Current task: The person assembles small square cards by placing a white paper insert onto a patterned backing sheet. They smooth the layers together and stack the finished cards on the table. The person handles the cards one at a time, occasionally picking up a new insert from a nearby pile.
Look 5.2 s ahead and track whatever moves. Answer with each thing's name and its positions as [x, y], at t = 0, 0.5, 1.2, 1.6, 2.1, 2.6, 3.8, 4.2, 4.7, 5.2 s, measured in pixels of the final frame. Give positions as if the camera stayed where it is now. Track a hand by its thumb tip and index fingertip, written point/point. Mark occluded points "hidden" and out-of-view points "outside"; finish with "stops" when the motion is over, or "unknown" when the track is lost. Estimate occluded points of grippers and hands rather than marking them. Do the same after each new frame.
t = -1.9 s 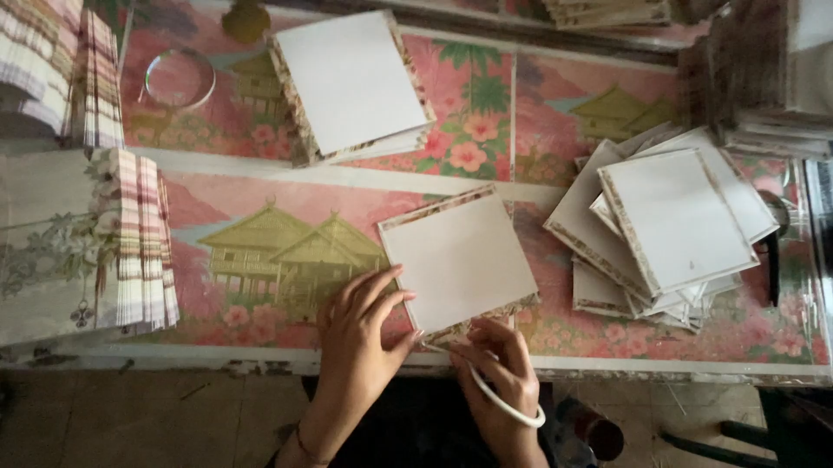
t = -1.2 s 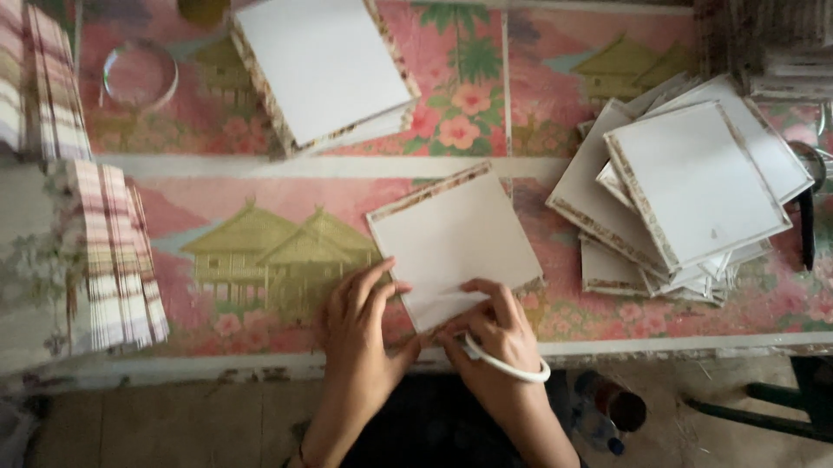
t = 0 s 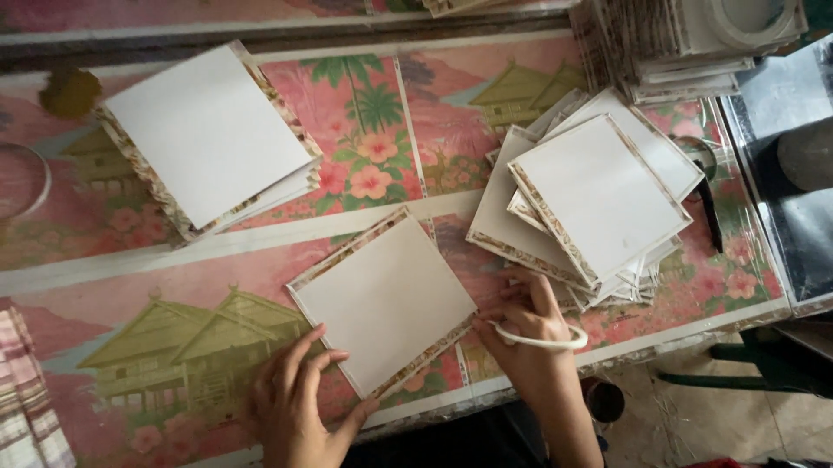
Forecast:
white square card with patterned edges: [383, 303] [368, 295] [365, 296] [365, 297] [484, 329] [607, 194] stops
white square card with patterned edges: [210, 137] [210, 137] [210, 137] [210, 137] [210, 137] [210, 137] [311, 204] [315, 206] [400, 329] [407, 335]
thin white tape roll: [539, 335] [491, 379] [527, 396] [541, 442] [607, 421] [688, 329] [484, 356] [485, 353] [517, 385] [455, 453]
left hand: [377, 402]/[344, 360] [346, 377]/[309, 339] [441, 353]/[419, 301] [446, 355]/[423, 309] [421, 412]/[421, 382] [287, 342]/[273, 307] [340, 275]/[315, 219] [342, 275]/[318, 222] [414, 379]/[415, 351] [355, 406]/[352, 406]
right hand: [478, 319]/[486, 318] [444, 350]/[444, 346] [476, 360]/[474, 355] [509, 414]/[508, 412] [551, 383]/[565, 371] [641, 266]/[689, 244] [429, 320]/[429, 305] [429, 321]/[431, 307] [467, 335]/[460, 329] [381, 430]/[384, 422]

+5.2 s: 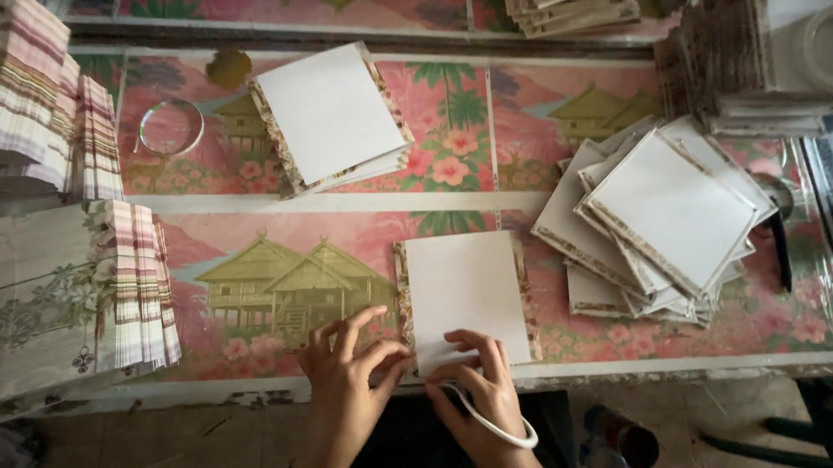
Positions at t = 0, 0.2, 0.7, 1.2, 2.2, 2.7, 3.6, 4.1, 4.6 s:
white square card with patterned edges: [466, 303] [465, 303] [467, 299] [464, 302] [460, 276] stops
thin white tape roll: [495, 417] [490, 414] [487, 414] [609, 388] [496, 420] [527, 420] [516, 388] [519, 384] [529, 378]
left hand: [408, 361]/[406, 359] [409, 366]/[405, 359] [410, 371]/[402, 355] [409, 371]/[399, 359] [435, 345]/[426, 341] [432, 366]/[426, 340] [449, 372]/[422, 340] [446, 368]/[422, 340] [442, 368]/[421, 346]
right hand: [429, 384]/[433, 378] [429, 381]/[434, 378] [429, 373]/[430, 376] [546, 355]/[550, 361] [430, 399]/[442, 350] [470, 377]/[470, 371] [459, 359]/[467, 353] [464, 357]/[470, 360] [463, 357]/[466, 345]

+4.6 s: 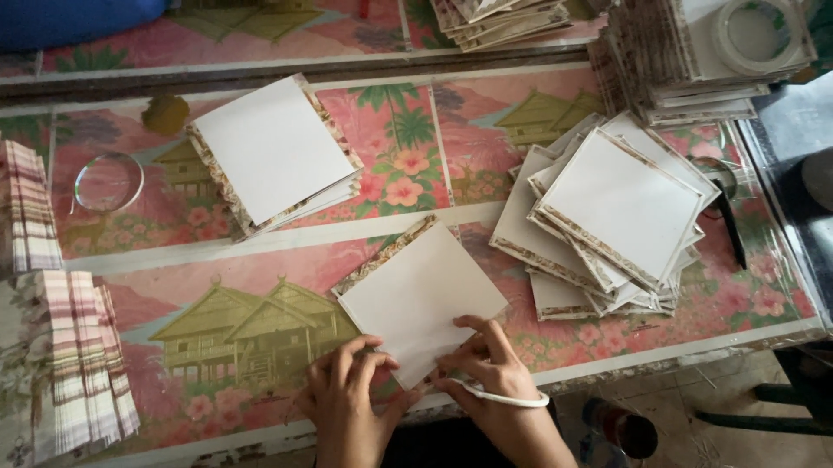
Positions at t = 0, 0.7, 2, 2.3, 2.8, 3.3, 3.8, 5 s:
thin white tape roll: [504, 393] [563, 330] [540, 353] [472, 420] [481, 449] [482, 401] [538, 347] hidden
left hand: [419, 392]/[395, 373] [417, 393]/[394, 377] [363, 392]/[369, 357] [384, 364]/[362, 343] [399, 377]/[388, 365] [394, 398]/[391, 375] [404, 391]/[392, 383] [340, 334]/[319, 308]
right hand: [437, 380]/[438, 367] [505, 319]/[508, 313] [502, 327]/[513, 320] [427, 407]/[422, 405] [418, 418]/[410, 394] [425, 378]/[430, 377] [473, 343]/[477, 338] [465, 345]/[455, 345]

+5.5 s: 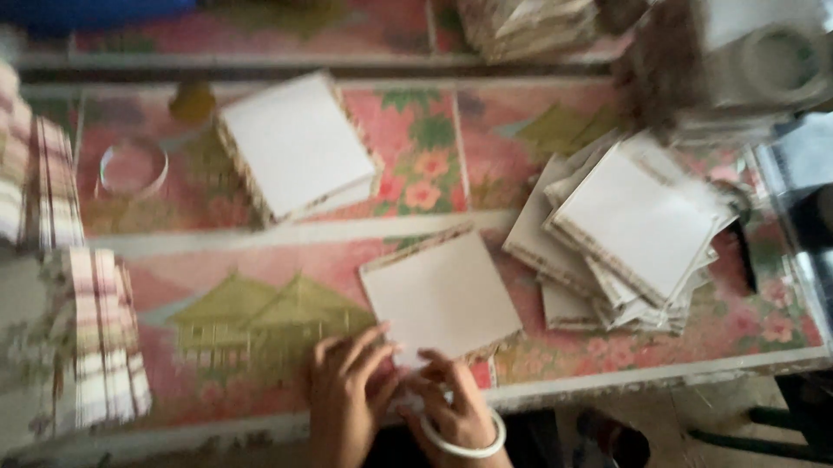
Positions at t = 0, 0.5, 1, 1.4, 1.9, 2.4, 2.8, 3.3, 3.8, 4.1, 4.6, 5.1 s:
white square card with patterned edges: [440, 296] [446, 307] [445, 303] [440, 307] [435, 308] [424, 295] [421, 295] [417, 296] [473, 379] [640, 251] [652, 202] [652, 202]
white square card with patterned edges: [298, 146] [298, 146] [298, 146] [298, 146] [298, 146] [298, 146] [298, 146] [298, 146] [298, 146] [298, 146] [390, 288] [449, 346]
thin white tape roll: [463, 430] [493, 441] [488, 411] [512, 414] [586, 366] [527, 394] [562, 417] outside outside [753, 398] [793, 436] [695, 435]
left hand: [397, 368]/[399, 349] [411, 387]/[404, 353] [411, 394]/[404, 357] [420, 388]/[399, 355] [412, 391]/[397, 359] [374, 355]/[358, 324] [469, 368]/[471, 326] [478, 367]/[468, 322] [483, 441]/[509, 427] [399, 308]/[390, 264] [406, 376]/[419, 338] [413, 381]/[429, 354]
right hand: [407, 404]/[414, 381] [437, 403]/[436, 394] [433, 382]/[436, 380] [445, 382]/[452, 375] [521, 339]/[529, 338] [485, 363]/[490, 363] [503, 374]/[502, 361] [525, 425]/[526, 428] [530, 436]/[542, 416] [686, 339]/[734, 323] [777, 347]/[796, 352] [717, 405]/[713, 399]

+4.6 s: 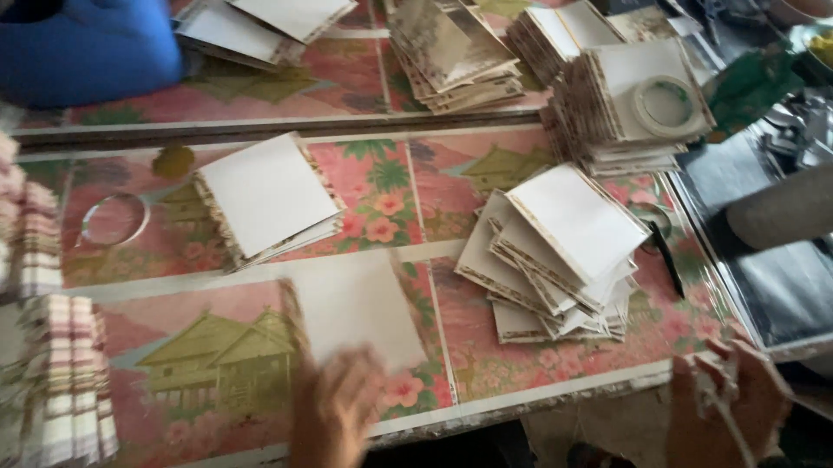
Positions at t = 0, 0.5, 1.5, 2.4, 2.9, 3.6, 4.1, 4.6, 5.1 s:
white square card with patterned edges: [354, 316] [408, 364] [415, 338] [414, 343] [413, 338] [408, 325] stops
thin white tape roll: [726, 423] [638, 428] [448, 441] [551, 411] [485, 461] [464, 443] [463, 422] [547, 367] [538, 369]
left hand: [373, 401]/[383, 361] [377, 401]/[390, 373] [366, 415]/[364, 403] [370, 422]/[359, 411] [377, 393]/[363, 371] [379, 413]/[378, 392] [392, 408]/[381, 403] [393, 408]/[379, 413] [393, 409]/[379, 413]
right hand: [701, 341]/[716, 344] [660, 401]/[657, 396] [385, 414]/[389, 414] [488, 378]/[494, 382] [437, 424]/[439, 422] [411, 410]/[411, 403] [410, 402]/[412, 396] [490, 349]/[497, 349] [489, 348]/[490, 347]

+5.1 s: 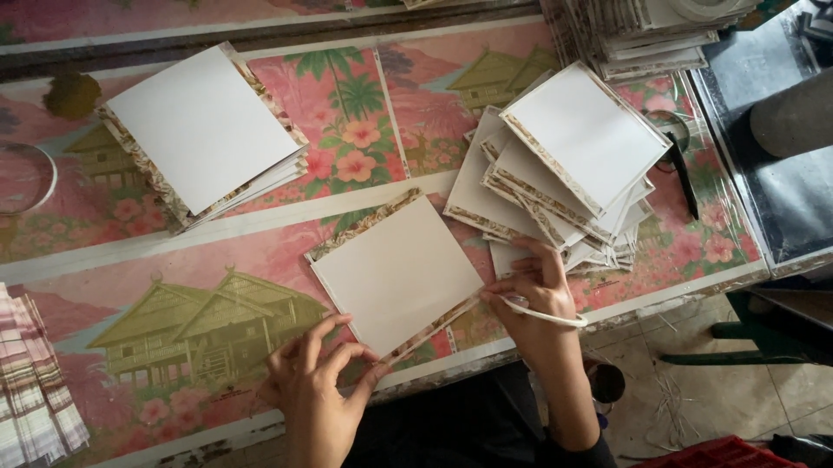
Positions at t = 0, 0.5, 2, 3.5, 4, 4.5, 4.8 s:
thin white tape roll: [543, 311] [454, 395] [443, 407] [449, 384] [469, 377] [461, 396] [452, 419]
left hand: [388, 364]/[373, 369] [341, 342]/[317, 317] [356, 359]/[349, 330] [373, 376]/[358, 355] [369, 374]/[362, 356] stops
right hand: [488, 292]/[490, 291] [408, 378]/[407, 376] [386, 405]/[363, 395] [383, 365]/[394, 360] [406, 361]/[409, 364] [398, 395]/[405, 400] [384, 427]/[392, 419]

